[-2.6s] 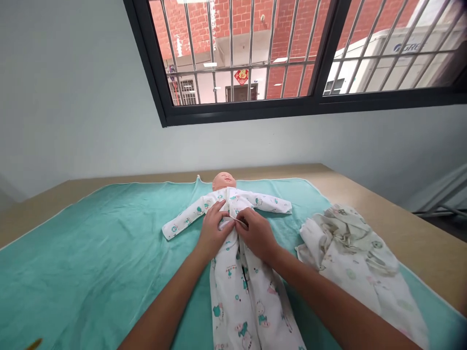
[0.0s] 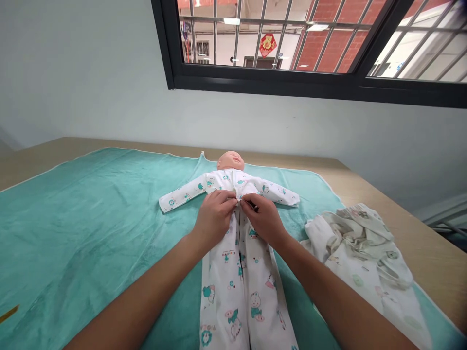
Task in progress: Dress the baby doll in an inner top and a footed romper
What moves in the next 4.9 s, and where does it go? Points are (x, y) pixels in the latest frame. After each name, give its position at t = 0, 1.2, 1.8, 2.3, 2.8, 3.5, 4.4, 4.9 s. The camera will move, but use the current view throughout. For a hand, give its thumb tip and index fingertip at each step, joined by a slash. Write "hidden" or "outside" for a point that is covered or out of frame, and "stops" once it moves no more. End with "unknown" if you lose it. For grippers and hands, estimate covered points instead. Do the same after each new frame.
baby doll: (233, 202) (233, 202) (233, 202) (227, 194) (229, 194) (231, 198) (239, 201) (239, 202)
white baby top with teal print: (229, 187) (215, 193) (200, 201) (196, 207) (198, 205) (198, 207) (198, 204) (200, 207)
left hand: (236, 206)/(241, 211) (200, 190)/(203, 181) (190, 186)/(189, 187) (182, 183)/(184, 189) (186, 183)/(183, 189) (178, 188)/(183, 187) (169, 191)/(175, 189) (185, 184)/(183, 190)
right hand: (244, 202)/(242, 208) (273, 194)/(271, 195) (283, 186)/(280, 177) (206, 193)/(199, 188) (207, 192)/(195, 187) (204, 197)/(196, 190) (212, 184)/(209, 177) (205, 190)/(206, 188)

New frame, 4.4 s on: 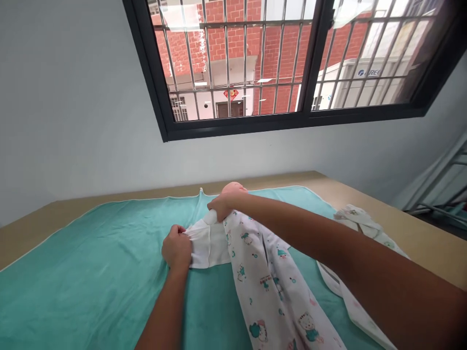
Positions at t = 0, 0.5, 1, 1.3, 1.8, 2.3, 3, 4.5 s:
baby doll: (247, 229) (247, 231) (250, 231) (250, 228) (255, 228) (244, 230) (241, 227) (227, 230)
white baby top with teal print: (209, 243) (212, 246) (214, 245) (216, 246) (217, 244) (241, 235) (270, 224) (270, 228)
left hand: (179, 237)/(185, 233) (194, 226)/(192, 233) (195, 225)/(195, 230) (199, 224)/(196, 234) (191, 231)/(193, 238) unknown
right hand: (219, 219)/(214, 213) (214, 227)/(214, 225) (215, 225)/(208, 221) (210, 232)/(208, 225) (214, 219)/(215, 212) (191, 239)/(195, 226) (284, 204)/(285, 204) (298, 198)/(293, 203)

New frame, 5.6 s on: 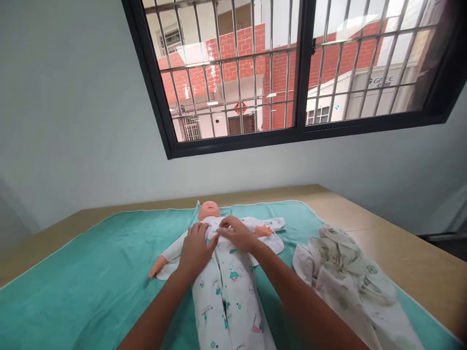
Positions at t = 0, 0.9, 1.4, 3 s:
white baby pants with teal print: (228, 292) (228, 332) outside outside
left hand: (214, 235)/(210, 227) (210, 254)/(206, 258) (214, 300)/(203, 274) outside/(214, 342)
right hand: (226, 225)/(228, 224) (227, 255)/(230, 253) (230, 261)/(238, 266) outside/(241, 309)

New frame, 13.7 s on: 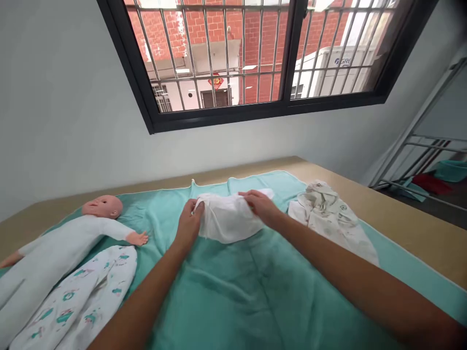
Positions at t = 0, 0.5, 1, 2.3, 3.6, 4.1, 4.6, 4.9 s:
cream inner top with olive print: (323, 204) (323, 204) (324, 203) (338, 223) (284, 199) (240, 173) (306, 196) (274, 219)
pale romper with pastel print: (343, 238) (343, 238) (343, 238) (401, 253) (347, 233) stops
right hand: (240, 198)/(239, 201) (267, 283)/(248, 270) (339, 205)/(346, 208) (395, 185)/(373, 191) unknown

